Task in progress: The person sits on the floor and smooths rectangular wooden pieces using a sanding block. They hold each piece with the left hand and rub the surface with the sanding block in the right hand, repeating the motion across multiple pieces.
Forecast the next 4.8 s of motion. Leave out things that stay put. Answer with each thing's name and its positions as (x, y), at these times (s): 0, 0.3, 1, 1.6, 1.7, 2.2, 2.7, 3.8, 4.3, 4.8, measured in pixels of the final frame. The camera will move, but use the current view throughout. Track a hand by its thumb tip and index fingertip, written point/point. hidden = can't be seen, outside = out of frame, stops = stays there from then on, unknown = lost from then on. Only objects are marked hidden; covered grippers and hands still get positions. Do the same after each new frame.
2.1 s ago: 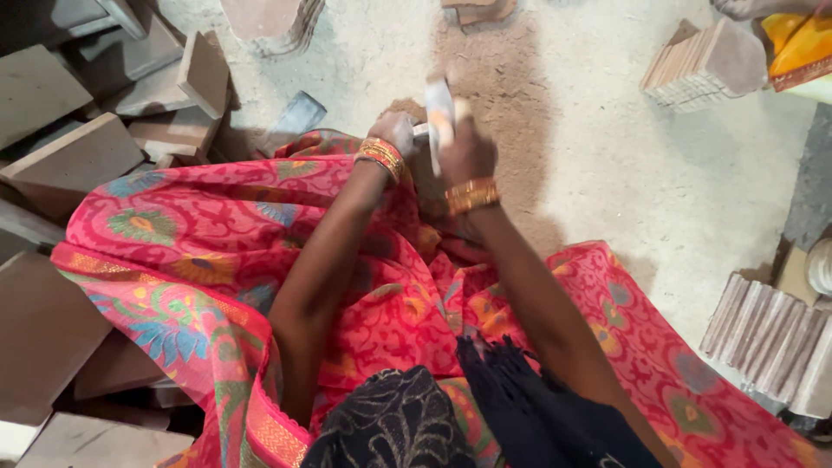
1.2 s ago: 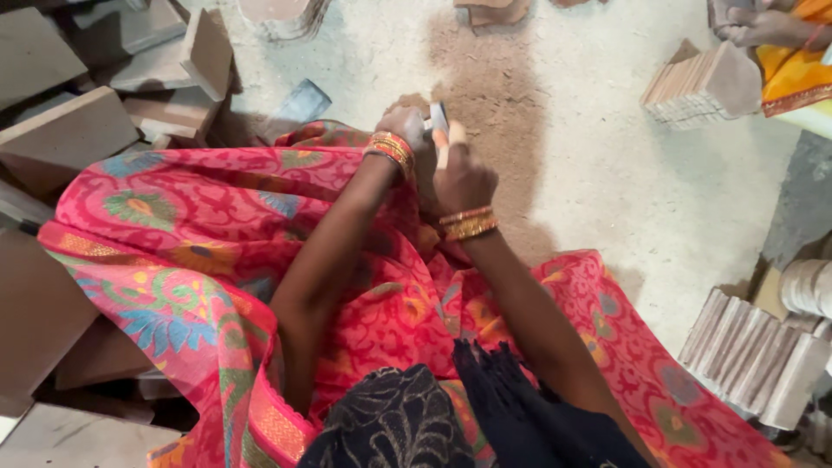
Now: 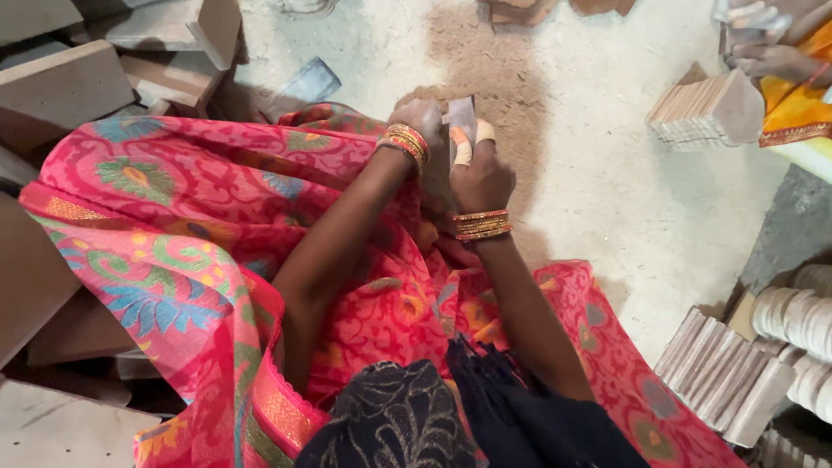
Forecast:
grey sanding block: (462, 122) (463, 114) (463, 131) (488, 150) (490, 143) (449, 113) (439, 105) (441, 99) (473, 133) (431, 108)
flat pale wooden piece: (443, 122) (449, 125) (449, 125) (450, 126) (449, 123) (420, 129) (412, 131) (426, 132) (420, 125) (399, 128)
left hand: (451, 131)/(438, 123) (450, 135)/(439, 128) (454, 135)/(446, 126) (465, 120)/(444, 123) (455, 126)/(429, 125) (427, 140)/(419, 129) (425, 138)/(422, 129) (437, 134)/(429, 133) (427, 136)/(423, 117) (390, 138)/(409, 122)
right hand: (459, 131)/(475, 121) (464, 130)/(479, 117) (461, 144)/(481, 130) (482, 158)/(497, 152) (484, 151)/(498, 148) (455, 120)/(470, 113) (442, 104)/(458, 98) (444, 122)/(453, 111) (464, 136)/(487, 129) (436, 131)/(443, 92)

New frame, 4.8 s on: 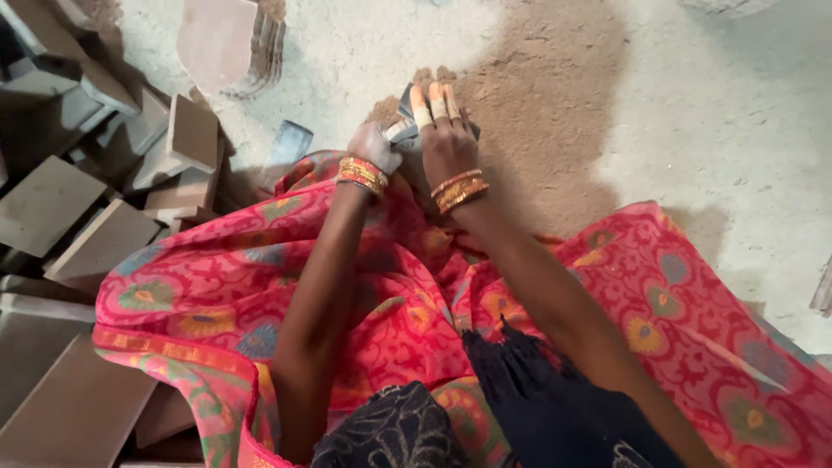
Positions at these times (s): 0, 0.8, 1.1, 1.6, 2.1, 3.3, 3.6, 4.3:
grey sanding block: (413, 107) (441, 120) (428, 118) (430, 101) (411, 102) (422, 96) (416, 122) (413, 129)
flat pale wooden piece: (402, 134) (406, 133) (408, 139) (413, 138) (401, 134) (417, 129) (413, 149) (412, 154)
left hand: (397, 147)/(409, 123) (407, 141)/(406, 137) (399, 150)/(405, 140) (403, 149)/(410, 137) (410, 141)/(416, 130) (423, 129)/(416, 132) (421, 143)/(420, 142) (422, 153)/(415, 153)
right hand: (428, 125)/(418, 86) (438, 131)/(449, 115) (430, 111)/(447, 102) (432, 112)/(445, 101) (416, 113)/(428, 101) (440, 119)/(437, 97) (429, 147)/(419, 113) (436, 164)/(426, 131)

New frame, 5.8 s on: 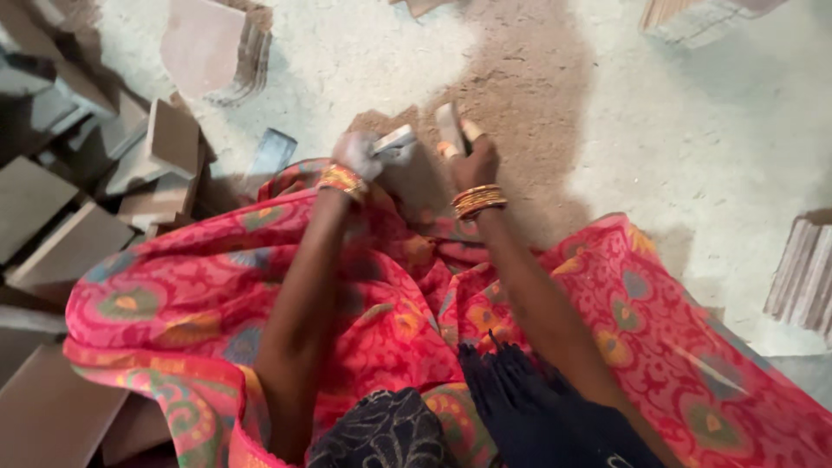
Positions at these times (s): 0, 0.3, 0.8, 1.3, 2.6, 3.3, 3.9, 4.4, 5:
grey sanding block: (450, 129) (387, 143) (359, 158) (440, 123) (432, 92) (431, 80) (424, 88) (419, 74) (429, 136)
flat pale wooden piece: (394, 143) (361, 162) (340, 183) (411, 136) (430, 133) (404, 150) (358, 180) (358, 180) (391, 152)
left hand: (401, 150)/(396, 143) (382, 165)/(365, 165) (365, 179)/(360, 173) (408, 147)/(401, 148) (421, 136)/(421, 132) (439, 100)/(447, 84) outside (450, 169)/(436, 120) (389, 147)/(375, 144)
right hand: (444, 138)/(458, 115) (402, 181)/(400, 176) (396, 188)/(389, 185) (435, 137)/(452, 135) (441, 116)/(446, 90) (426, 82)/(448, 72) (433, 90)/(444, 79) (427, 97)/(435, 76) (419, 138)/(431, 135)

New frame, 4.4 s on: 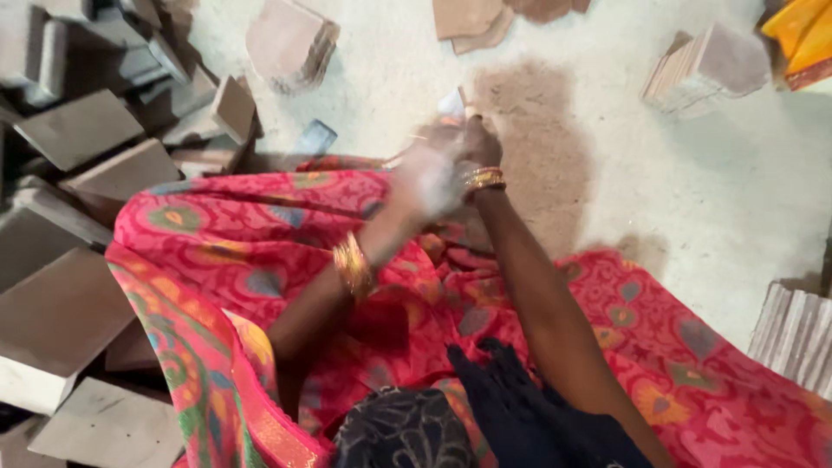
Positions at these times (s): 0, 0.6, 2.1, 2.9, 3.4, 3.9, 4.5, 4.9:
grey sanding block: (452, 105) (452, 159) (421, 142) (431, 139) (439, 150) (463, 153) (429, 153) (425, 155)
flat pale wooden piece: (395, 160) (419, 161) (411, 167) (414, 164) (418, 166) (421, 160) (402, 171) (405, 176)
left hand: (475, 175)/(470, 130) (416, 161)/(404, 157) (410, 173)/(407, 167) (417, 167)/(409, 161) (432, 163)/(418, 164) (424, 169)/(413, 165) (401, 183)/(388, 179) (397, 186)/(391, 184)
right hand: (456, 126)/(466, 110) (443, 158)/(453, 160) (423, 156)/(436, 137) (424, 151)/(440, 145) (437, 150)/(451, 141) (450, 148)/(473, 146) (418, 155)/(439, 153) (412, 163)/(431, 160)

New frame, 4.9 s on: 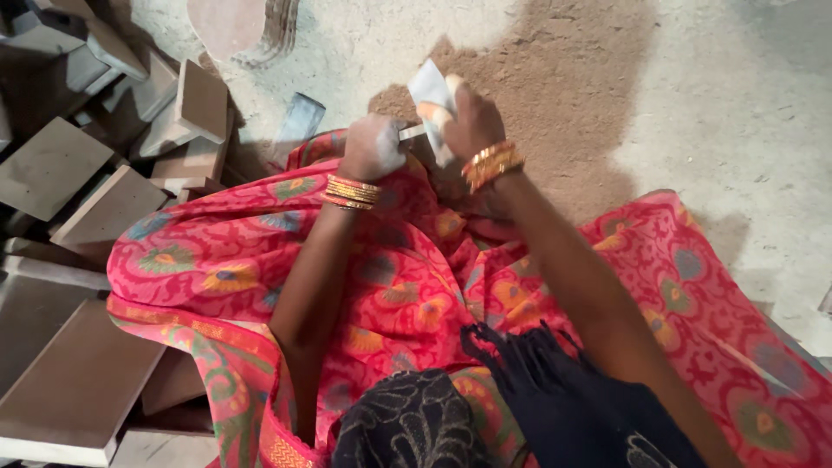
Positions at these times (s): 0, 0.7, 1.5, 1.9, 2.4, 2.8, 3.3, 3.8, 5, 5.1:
grey sanding block: (432, 101) (444, 114) (468, 101) (455, 92) (448, 112) (471, 81) (471, 114) (472, 113) (464, 104) (468, 96)
flat pale wooden piece: (411, 133) (413, 126) (423, 120) (423, 119) (422, 120) (430, 110) (435, 116) (438, 112) stops
left hand: (405, 142)/(398, 140) (406, 138)/(401, 136) (412, 130)/(403, 130) (411, 130)/(410, 125) (421, 124)/(416, 124) (447, 108)/(435, 116) (448, 120)/(447, 120) (445, 120)/(435, 111) (444, 110)/(435, 99) (445, 107)/(435, 101)
right hand: (418, 115)/(440, 106) (447, 110)/(464, 91) (455, 100)/(481, 94) (446, 98)/(468, 83) (438, 110)/(463, 103) (458, 87)/(483, 78) (457, 117)/(484, 120) (466, 113)/(480, 110) (459, 87)/(466, 80) (461, 87)/(470, 82)

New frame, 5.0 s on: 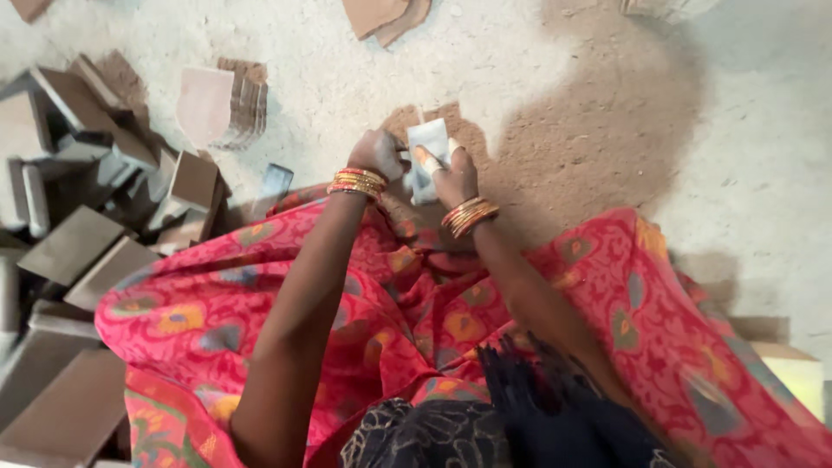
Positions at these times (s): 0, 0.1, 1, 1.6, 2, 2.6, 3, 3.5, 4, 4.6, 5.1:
grey sanding block: (428, 153) (431, 146) (449, 148) (428, 143) (441, 163) (446, 120) (452, 127) (443, 126) (498, 103) (397, 149) (439, 149)
flat pale wooden piece: (404, 159) (408, 160) (418, 163) (410, 165) (423, 157) (435, 140) (445, 132) (449, 129) (414, 142) (406, 173) (403, 172)
left hand: (415, 161)/(407, 153) (416, 159)/(407, 154) (425, 157)/(423, 144) (418, 166)/(420, 150) (434, 159)/(416, 163) (440, 149)/(427, 150) (448, 140)/(437, 141) (451, 144)/(443, 136) (417, 149)/(416, 150) (418, 170)/(419, 171) (406, 183)/(391, 190)
right hand: (420, 140)/(428, 133) (421, 140)/(432, 134) (440, 154)/(454, 146) (416, 144)/(440, 131) (434, 159)/(455, 146) (437, 127)/(457, 116) (437, 130)/(461, 117) (429, 132)/(453, 118) (477, 91)/(493, 90) (417, 176)/(413, 141) (456, 171)/(452, 156)

